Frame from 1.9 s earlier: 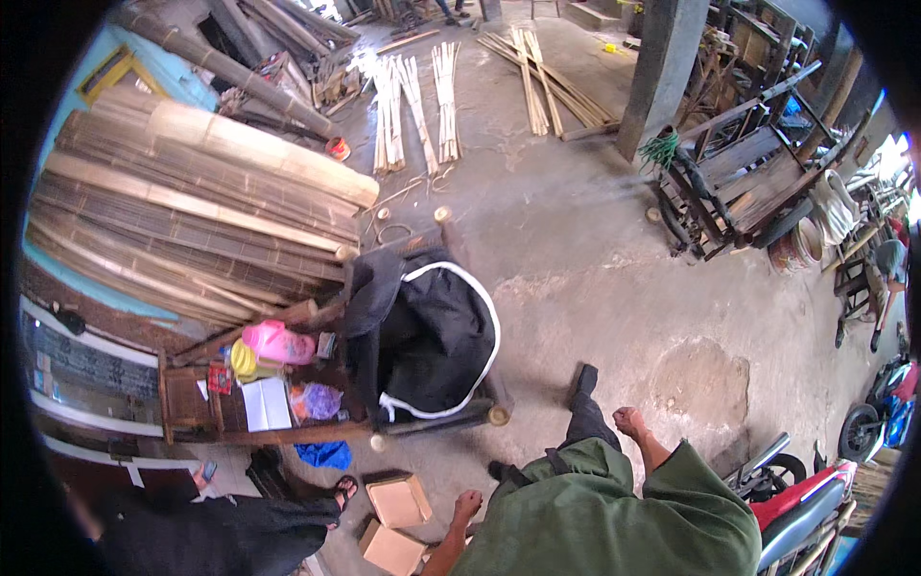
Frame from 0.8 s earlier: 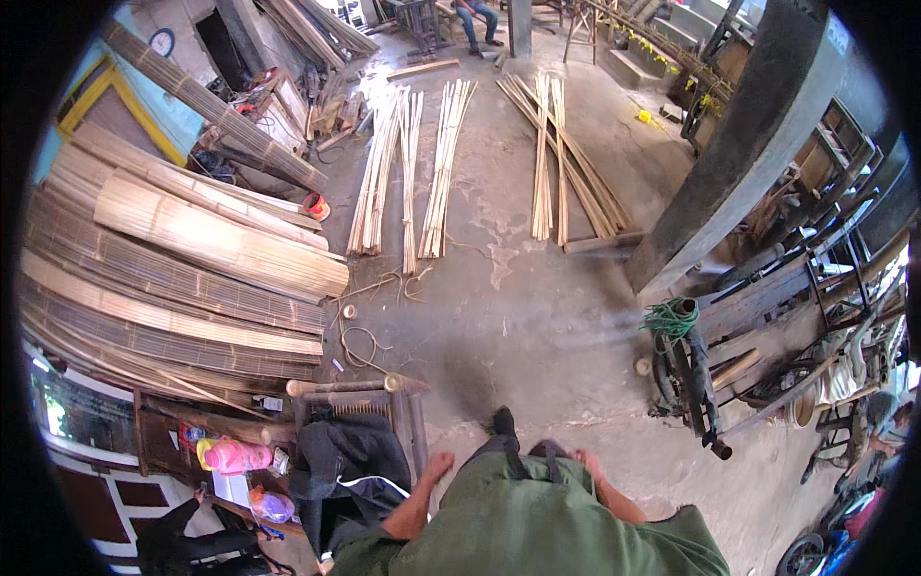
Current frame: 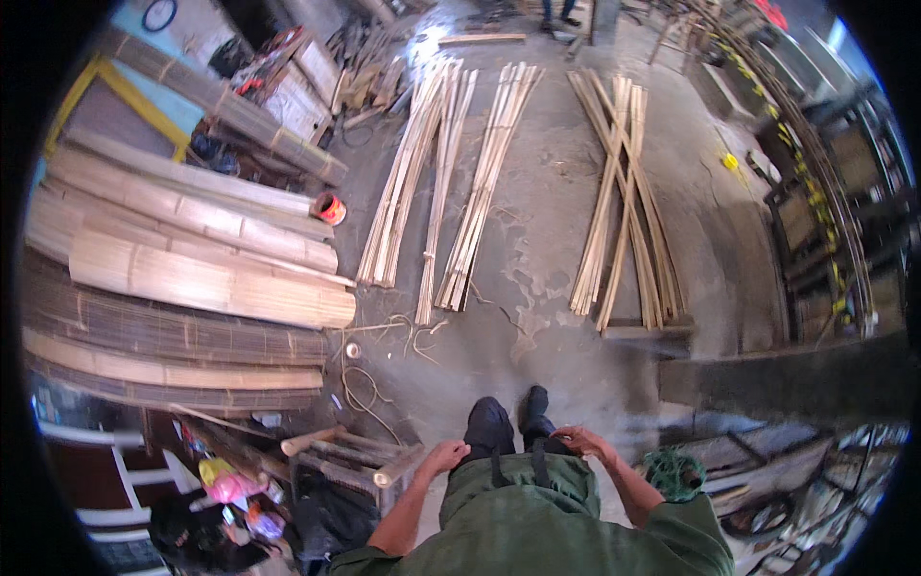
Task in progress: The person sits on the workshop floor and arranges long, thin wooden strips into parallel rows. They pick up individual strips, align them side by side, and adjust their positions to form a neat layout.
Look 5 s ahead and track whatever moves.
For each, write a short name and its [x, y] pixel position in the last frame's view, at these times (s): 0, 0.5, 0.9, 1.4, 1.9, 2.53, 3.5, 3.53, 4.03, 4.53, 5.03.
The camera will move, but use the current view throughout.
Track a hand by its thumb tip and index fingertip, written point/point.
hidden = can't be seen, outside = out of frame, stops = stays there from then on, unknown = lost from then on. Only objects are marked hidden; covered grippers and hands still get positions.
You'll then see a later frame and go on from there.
bundle of bamboo strips: [486, 176] [486, 176] [486, 176] [486, 176] [486, 176] [486, 176] [492, 206] [492, 206] [489, 209] [495, 207] [526, 205]
pale bamboo tie strand: [497, 305] [497, 305] [497, 305] [493, 314] [493, 302] hidden [406, 261] stops
left hand: [471, 448]/[462, 454] [492, 373]/[490, 379] [480, 328]/[480, 333] [483, 313]/[478, 310] [489, 291]/[485, 292] [389, 289]/[383, 290] [482, 301]/[467, 296] [481, 300]/[467, 297] [484, 302]/[468, 299] [497, 291]/[491, 293] [541, 279]/[541, 281]
right hand: [561, 440]/[552, 436] [570, 372]/[565, 375] [535, 293]/[534, 295] [507, 217]/[511, 210] [517, 206]/[519, 206] [480, 211]/[478, 207] [472, 272]/[477, 279] [473, 271]/[477, 278] [476, 269]/[479, 274] [488, 266]/[494, 268] [532, 255]/[537, 252]

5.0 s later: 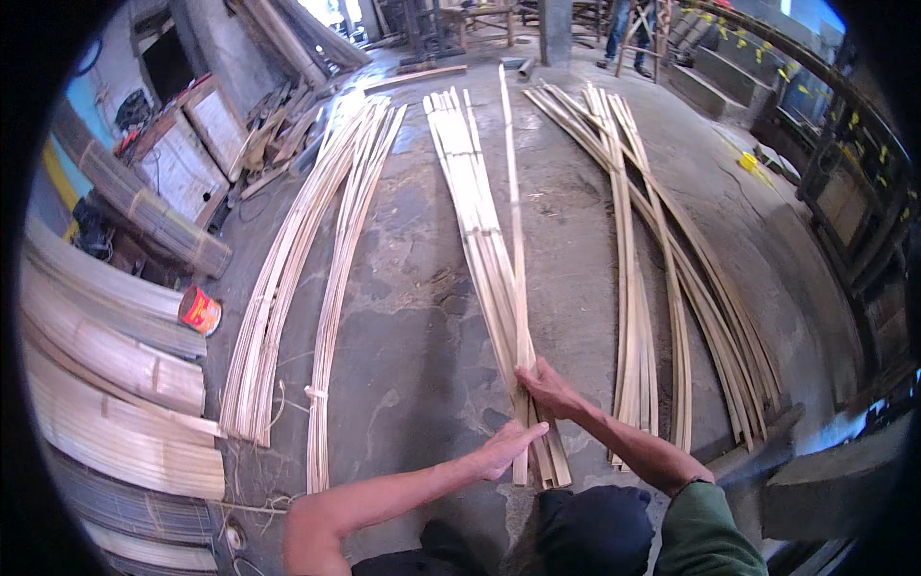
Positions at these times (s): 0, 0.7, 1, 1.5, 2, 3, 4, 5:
bundle of bamboo strips: [492, 271] [529, 307] [532, 334] [523, 325] [526, 288] [514, 147] [516, 278] [464, 267]
left hand: [548, 426]/[545, 425] [515, 359]/[548, 368] [551, 369]/[582, 372] [542, 352]/[574, 355] [551, 368]/[581, 373] [567, 173]/[556, 149] [338, 320]/[367, 271] [422, 244]/[415, 237]
right hand: [517, 374]/[527, 364] [587, 460]/[591, 418] [595, 516]/[634, 474] [577, 525]/[610, 492] [582, 522]/[603, 502] [544, 472]/[555, 432] [634, 267]/[595, 254] [346, 345]/[317, 338]

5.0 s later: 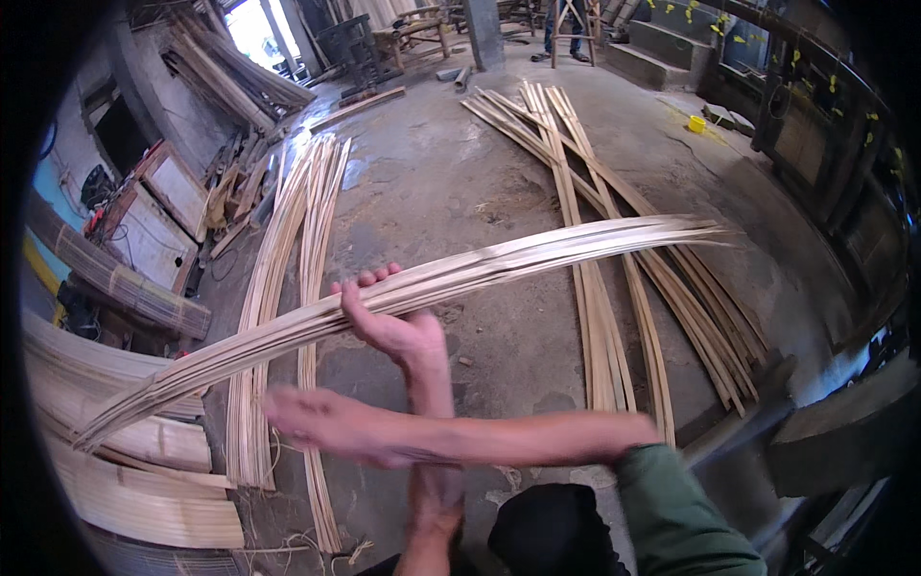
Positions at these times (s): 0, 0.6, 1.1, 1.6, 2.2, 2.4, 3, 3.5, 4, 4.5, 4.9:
bundle of bamboo strips: [403, 292] [312, 309] [420, 256] [486, 294] [487, 297] [482, 292] [511, 359] [581, 369] [600, 377] [553, 320] [537, 316]
left hand: [336, 289]/[336, 280] [220, 295]/[223, 261] [400, 231]/[411, 209] [494, 309]/[509, 301] [493, 354]/[500, 357] [511, 392]/[526, 389] [552, 401]/[556, 398] [593, 361]/[597, 362] [591, 351]/[598, 358] [593, 339]/[533, 310] [593, 323]/[575, 351]
right hand: [275, 394]/[262, 389] [653, 369]/[647, 314] [638, 484]/[623, 463] [619, 511]/[614, 516] [531, 404]/[536, 417] [508, 361]/[514, 376] [615, 440]/[605, 445] [637, 543]/[660, 521] [673, 546]/[745, 484] [735, 524]/[773, 480] [749, 477]/[780, 436]

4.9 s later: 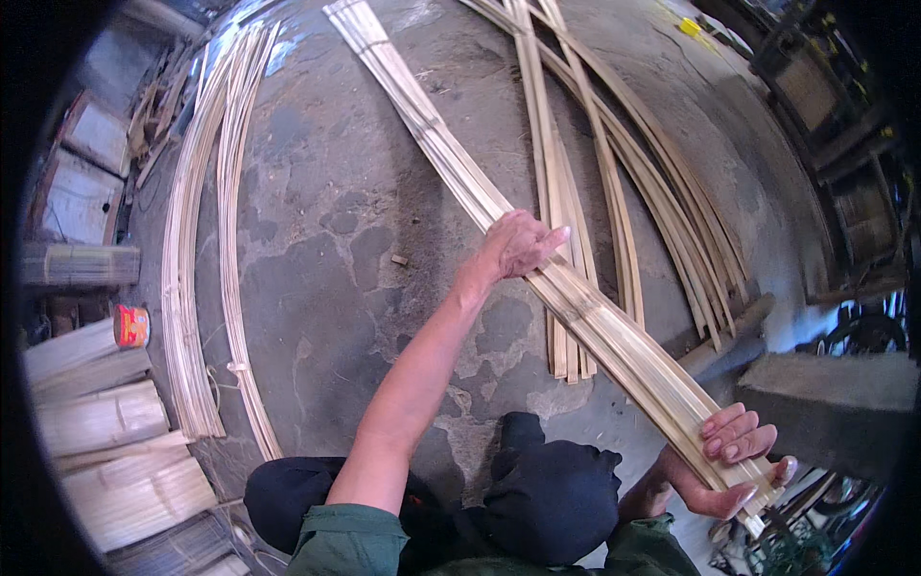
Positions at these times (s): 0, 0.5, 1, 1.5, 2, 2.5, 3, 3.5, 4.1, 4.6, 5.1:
bundle of bamboo strips: [497, 216] [502, 235] [481, 175] [467, 209] [448, 181] [441, 175] [443, 166] [475, 226] [460, 182] [440, 175] [440, 175]
long thin bamboo strip: hidden hidden hidden hidden hidden hidden hidden hidden hidden [436, 183] [351, 187]
long thin bamboo strip: hidden hidden hidden hidden hidden hidden hidden hidden hidden [446, 180] [419, 159]
left hand: [570, 227]/[543, 256] [554, 248]/[549, 253] [579, 244]/[569, 253] [548, 301]/[556, 305] [541, 311]/[543, 316] [503, 272]/[504, 276] [487, 232]/[485, 239] [447, 278]/[445, 274] [478, 341]/[479, 337] [491, 339]/[488, 335] [409, 313]/[418, 317]
right hand: [753, 499]/[794, 452] [779, 140]/[767, 153] [743, 456]/[763, 426] [626, 476]/[631, 462] [560, 442]/[575, 410] [519, 421]/[527, 398] [495, 380]/[506, 366] [526, 358]/[542, 334] [527, 353]/[536, 350] [500, 361]/[506, 372] [485, 334]/[487, 345]

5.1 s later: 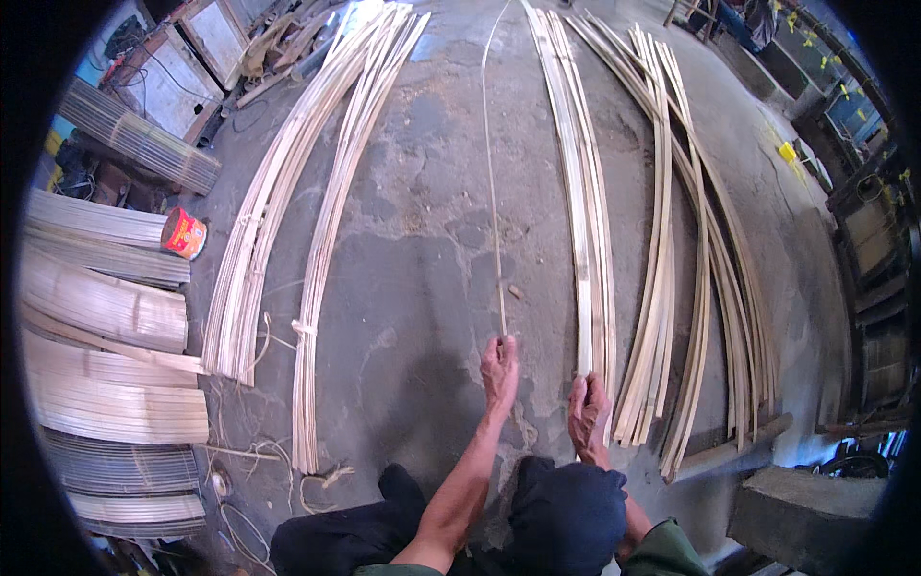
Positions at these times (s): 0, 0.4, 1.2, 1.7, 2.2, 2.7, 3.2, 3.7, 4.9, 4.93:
long thin bamboo strip: [494, 204] [484, 210] [487, 214] [476, 216] [471, 221] [482, 216] [478, 211] [474, 217] stops
long thin bamboo strip: [576, 209] [513, 213] [508, 216] [489, 219] [489, 224] [496, 217] [505, 215] [499, 214] [507, 221] [506, 222]
long thin bamboo strip: hidden hidden hidden hidden hidden hidden [607, 235] [576, 213] [520, 222] [519, 222]
left hand: [511, 339]/[514, 345] [495, 346]/[495, 356] [495, 355]/[496, 361] [477, 358]/[475, 359] [501, 373]/[486, 360] [491, 347]/[484, 339] [504, 358]/[505, 354] [501, 353]/[504, 352] [513, 369]/[509, 359] [513, 370]/[509, 359]
right hand: [581, 380]/[577, 389] [519, 379]/[529, 358] [511, 381]/[517, 358] [491, 385]/[499, 363] [573, 383]/[577, 372] [609, 384]/[613, 383] [617, 382]/[622, 379] [570, 378]/[584, 370] [524, 380]/[533, 364] [523, 381]/[532, 365]

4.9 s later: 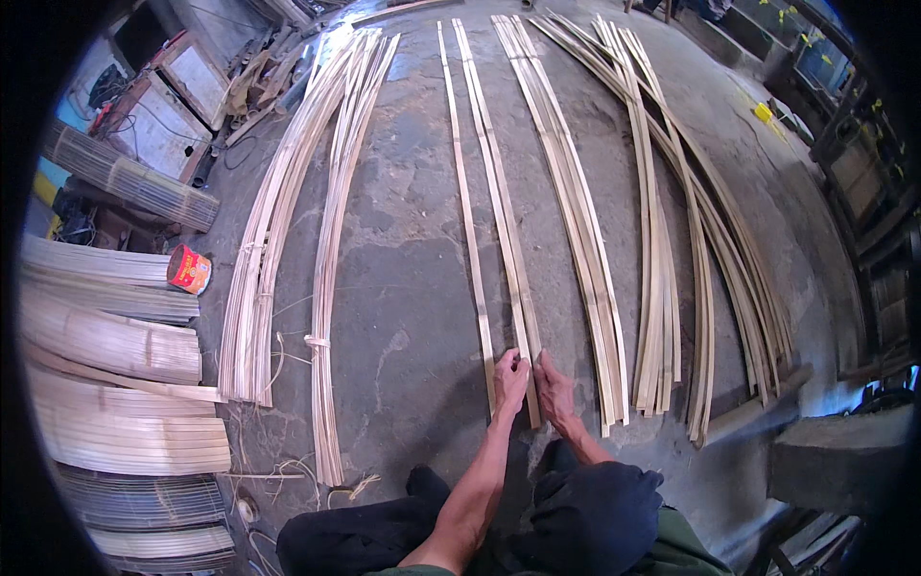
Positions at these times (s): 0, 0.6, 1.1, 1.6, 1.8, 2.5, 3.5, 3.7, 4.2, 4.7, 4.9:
long thin bamboo strip: [499, 216] [502, 219] [502, 219] [479, 224] stops
long thin bamboo strip: hidden hidden hidden hidden hidden [589, 229] [516, 222] [522, 221] [515, 220] [521, 229] [516, 230]
left hand: [527, 360]/[522, 351] [526, 361]/[518, 349] [496, 361]/[476, 345] [488, 357]/[478, 343] [492, 354]/[481, 342] [530, 365]/[508, 345] [528, 356]/[515, 337] [532, 360]/[518, 341] stops
right hand: [539, 368]/[545, 352] [547, 370]/[554, 352] [540, 364]/[547, 342] [506, 381]/[514, 359] [504, 385]/[512, 360] [616, 368]/[624, 359] [543, 369]/[550, 350] [543, 372]/[549, 355] [543, 375]/[548, 356] [543, 378]/[547, 363] [560, 369]/[564, 356]

